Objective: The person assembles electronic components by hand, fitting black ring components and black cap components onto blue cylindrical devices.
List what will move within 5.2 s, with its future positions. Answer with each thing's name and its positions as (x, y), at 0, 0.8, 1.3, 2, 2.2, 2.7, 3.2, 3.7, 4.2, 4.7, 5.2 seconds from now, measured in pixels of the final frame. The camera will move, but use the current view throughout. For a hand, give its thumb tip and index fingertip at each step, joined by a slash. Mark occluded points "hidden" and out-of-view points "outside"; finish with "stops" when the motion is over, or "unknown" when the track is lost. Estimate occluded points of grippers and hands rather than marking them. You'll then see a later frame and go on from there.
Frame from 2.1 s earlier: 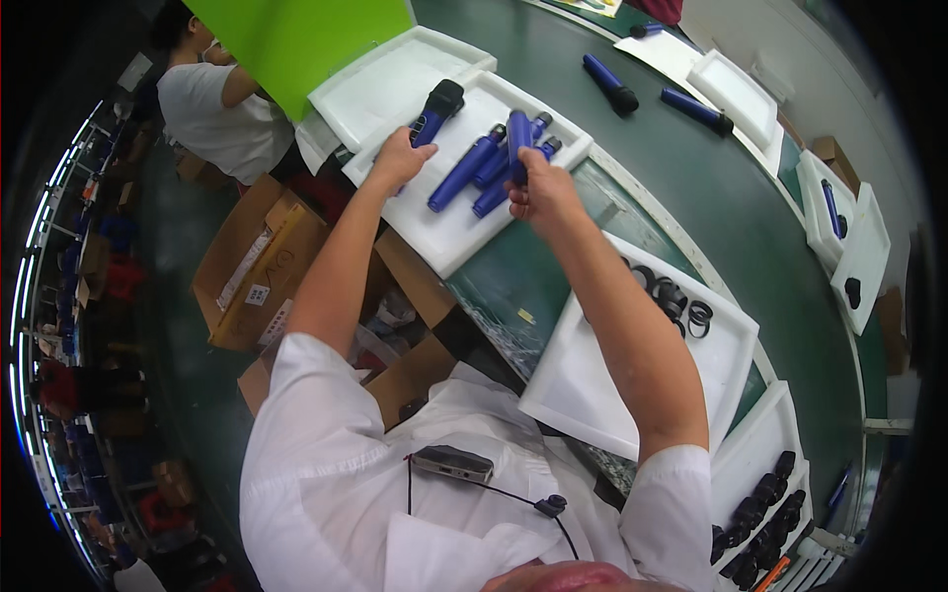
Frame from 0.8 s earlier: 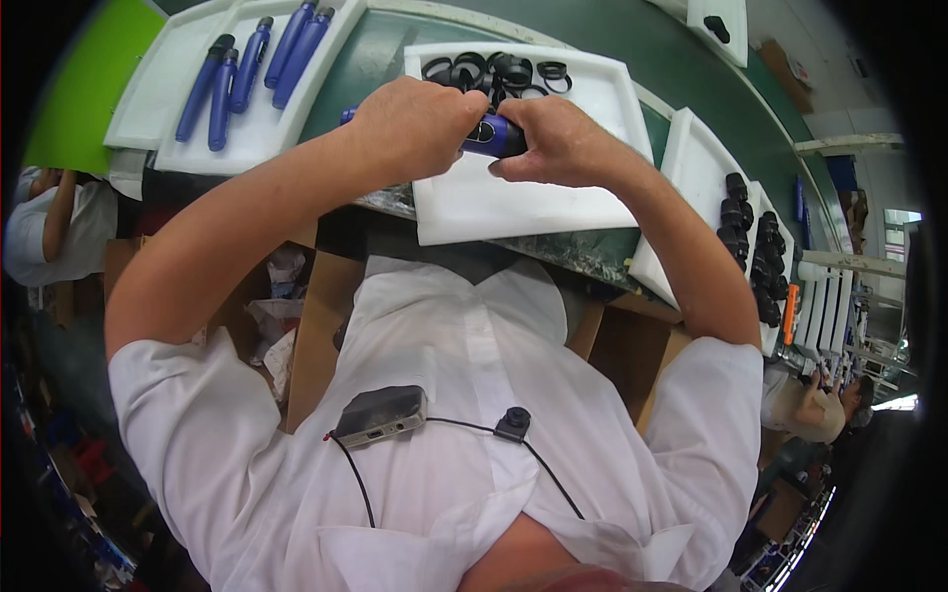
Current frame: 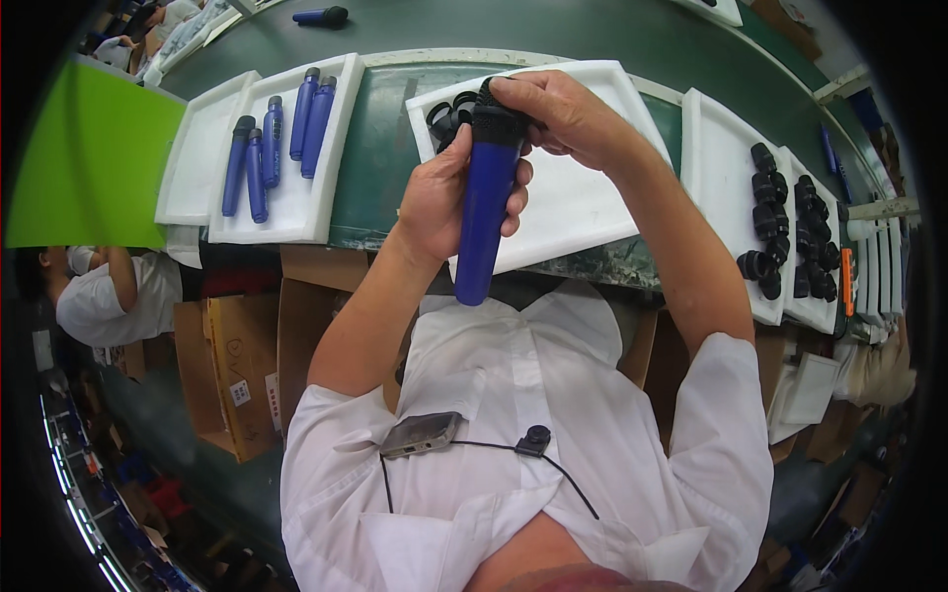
blue microphone with black cap: (487, 192) (458, 186) (434, 186) (467, 179) (470, 199) (475, 201) (459, 190) (475, 176) (480, 149) (444, 68) (580, 6)
left hand: (458, 123)/(526, 141) (510, 183)/(496, 156) (493, 181)/(494, 173) (488, 188)/(479, 153) (514, 215)/(504, 190) (522, 210)/(509, 160) (506, 176)/(507, 118) (495, 200)/(486, 165) (504, 177)/(493, 141) (471, 41)/(499, 74) (282, 126)/(269, 134)
right hand: (494, 88)/(500, 123) (506, 171)/(515, 150) (516, 223)/(526, 206) (513, 180)/(513, 150) (524, 188)/(512, 158) (538, 197)/(523, 165) (529, 178)/(521, 167) (539, 186)/(531, 158) (547, 158)/(537, 127) (514, 110)/(520, 84) (588, 18)/(606, 29)

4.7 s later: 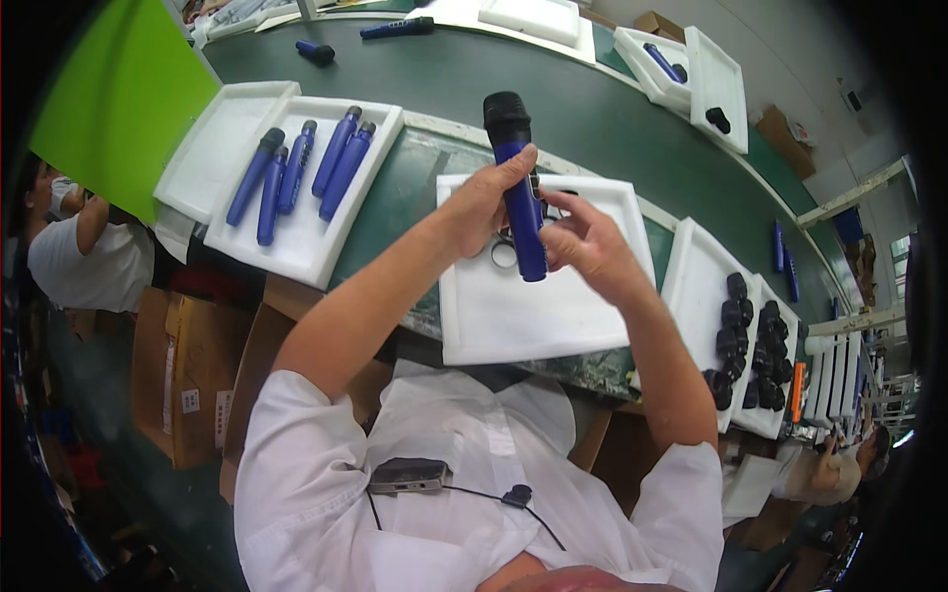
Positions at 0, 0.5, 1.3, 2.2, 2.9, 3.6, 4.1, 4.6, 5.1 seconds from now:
blue microphone with black cap: (517, 185) (619, 121) (452, 84) stops
blue microphone with black cap: (253, 176) (253, 176) (255, 182) (489, 254) (502, 253) (512, 297) (522, 276) (534, 282) (528, 282)
left hand: (528, 147)/(538, 182) (308, 154)/(292, 157) (273, 180)/(253, 178) (465, 261)/(470, 243) (531, 259)/(517, 242) (538, 317)/(524, 291) (531, 271)/(534, 244) (519, 287)/(515, 255) (514, 283)/(518, 255)
right hand: (547, 226)/(550, 194) (612, 127)/(625, 140) (558, 152)/(562, 139) (522, 266)/(521, 240) (531, 216)/(544, 226) (555, 287)/(545, 230) (562, 298)/(559, 264) stops

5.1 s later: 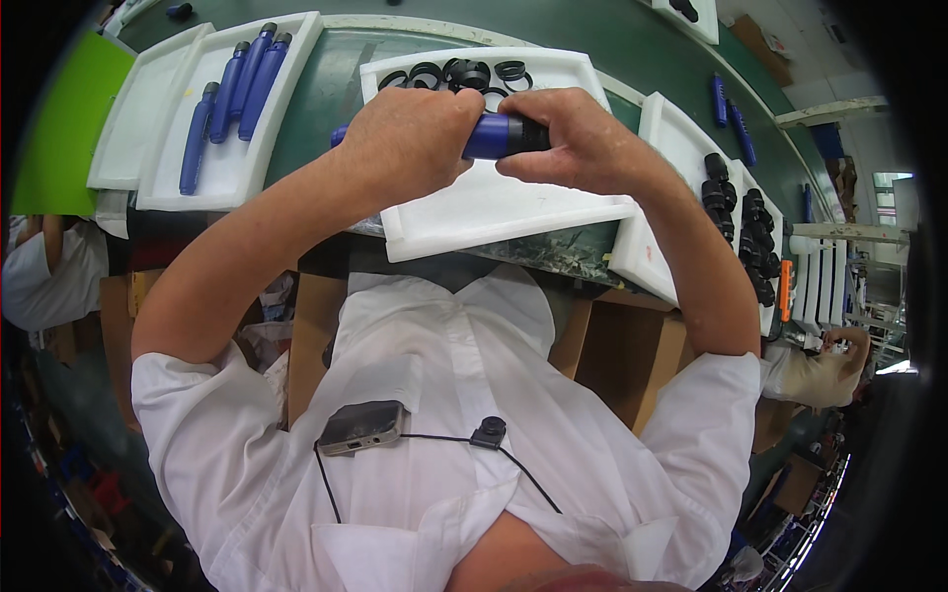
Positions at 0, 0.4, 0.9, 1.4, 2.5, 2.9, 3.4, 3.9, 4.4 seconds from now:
blue microphone with black cap: (456, 138) (466, 150) (464, 148) outside outside outside stops
blue cylindrical microphone body: (197, 139) (197, 139) (197, 139) (197, 139) (358, 48) (444, 106) (472, 149) (481, 157) (477, 178)
black plastic ring: (495, 102) (495, 102) (495, 102) (495, 102) (495, 102) (493, 107) (513, 133) (492, 152) (521, 163)
left hand: (454, 157)/(454, 125) (455, 171)/(460, 132) (448, 172)/(450, 146) (418, 3)/outside (347, 41)/(363, 32) (469, 118)/(456, 93) (504, 174)/(491, 121) (491, 178)/(486, 138) (532, 199)/(518, 149)
right hand: (509, 170)/(507, 134) (514, 181)/(511, 136) (514, 177)/(509, 133) (496, 10)/(509, 17) (655, 66)/(657, 67) (499, 125)/(502, 124) (523, 150)/(528, 109) (629, 192)/(640, 165) (699, 285)/(705, 256)

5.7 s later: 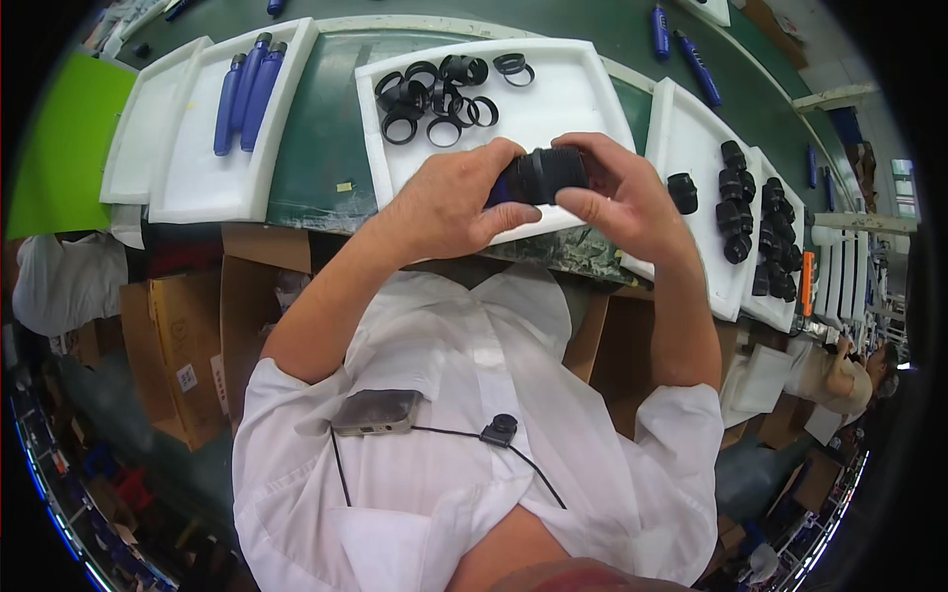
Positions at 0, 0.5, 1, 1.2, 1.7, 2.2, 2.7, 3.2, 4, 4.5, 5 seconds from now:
blue cylindrical microphone body: (481, 192) (466, 198) (469, 201) (445, 189) (453, 170) (467, 168) (470, 185) (467, 185) (474, 183) (470, 178) (474, 172)
black mesh microphone cap: (554, 175) (544, 176) (554, 172) (524, 161) (549, 158) (562, 156) (567, 171) (573, 149) (574, 169) (570, 160) (563, 169)
left hand: (532, 221)/(517, 167) (530, 223)/(515, 172) (530, 217)/(521, 179) (506, 209)/(490, 150) (494, 185)/(484, 151) (511, 189)/(495, 153) (502, 221)/(500, 197) (544, 216)/(528, 186) (547, 208)/(522, 162) (517, 205)/(519, 147) (512, 206)/(506, 166)
right hand: (543, 196)/(552, 168) (566, 207)/(561, 150) (579, 195)/(563, 143) (544, 149)/(553, 155) (559, 155)/(564, 137) (561, 149)/(557, 137) (540, 191)/(539, 141) (554, 157)/(554, 120) (590, 149)/(569, 129) (580, 129)/(568, 146) (568, 118)/(565, 149)

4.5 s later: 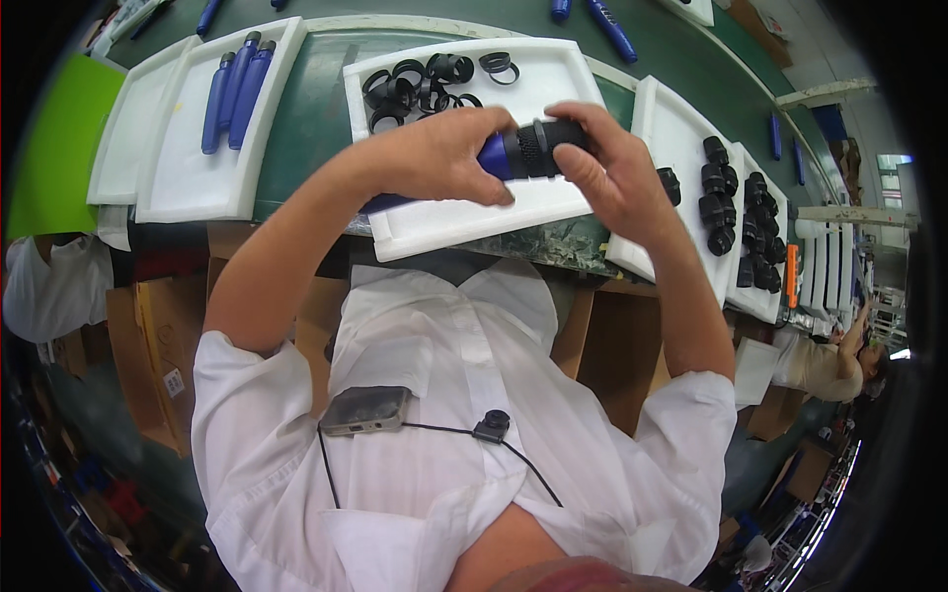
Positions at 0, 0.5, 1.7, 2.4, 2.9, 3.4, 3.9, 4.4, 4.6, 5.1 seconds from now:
blue cylindrical microphone body: (456, 170) (460, 165) (470, 145) (474, 141) (476, 149) (472, 142) (456, 111) (445, 152) (433, 151) (183, 139)
black plastic ring: (512, 154) hidden hidden hidden hidden hidden (519, 109) (504, 96) (486, 91) hidden
black mesh microphone cap: (554, 147) (546, 157) (549, 137) (546, 157) (551, 164) (548, 155) (554, 109) (529, 79) (511, 73) (194, 102)
left hand: (503, 197)/(505, 141) (497, 198)/(491, 160) (498, 173)/(496, 148) (448, 145)/(459, 132) (446, 181)/(457, 151) (451, 172)/(453, 146) (443, 146)/(447, 107) (480, 79)/(501, 120) (461, 70)/(492, 113) (201, 114)/(190, 122)
right hand: (564, 120)/(552, 139) (552, 112)/(549, 143) (525, 133)/(546, 122) (526, 182)/(534, 143) (537, 185)/(543, 151) (543, 177)/(536, 143) (537, 149)/(529, 74) (530, 64)/(504, 68) (503, 58)/(484, 62) (544, 32)/(553, 29)

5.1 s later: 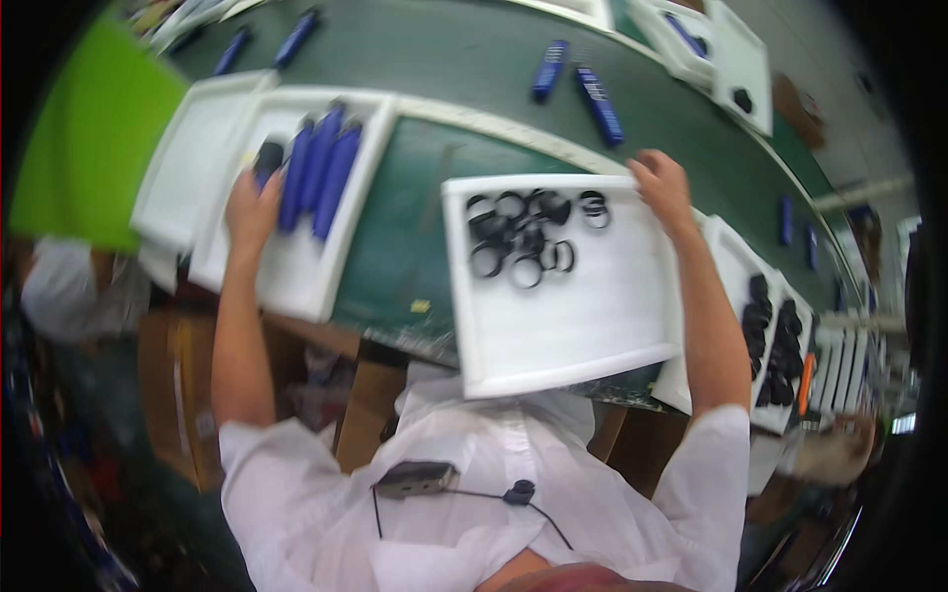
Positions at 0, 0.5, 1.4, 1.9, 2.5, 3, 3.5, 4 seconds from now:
blue cylindrical microphone body: (598, 104) (624, 88) (704, 269) (502, 267) (555, 310) (571, 315) (553, 348) (528, 392)
blue cylindrical microphone body: (550, 70) (550, 70) (255, 159) (278, 177) (278, 177) (278, 177) (278, 177) hidden
black plastic ring: (563, 256) (563, 256) (563, 256) (563, 256) (594, 311) (586, 314) hidden hidden
black mesh microphone cap: (715, 336) (715, 336) (715, 336) (715, 336) (715, 336) (717, 323) (632, 367) (615, 387)
left hand: (279, 174)/(263, 177) (424, 95)/(407, 81) (256, 174)/(248, 172) (547, 286)/(534, 227) (576, 327)/(599, 285) (588, 336)/(591, 295) (597, 377)/(607, 329) (591, 420)/(575, 384)
right hand: (635, 165)/(641, 158) (612, 96)/(623, 110) (687, 298)/(685, 275) (541, 302)/(565, 265) (590, 337)/(591, 298) (705, 331)/(724, 317) (628, 383)/(638, 339) (630, 401)/(635, 352)

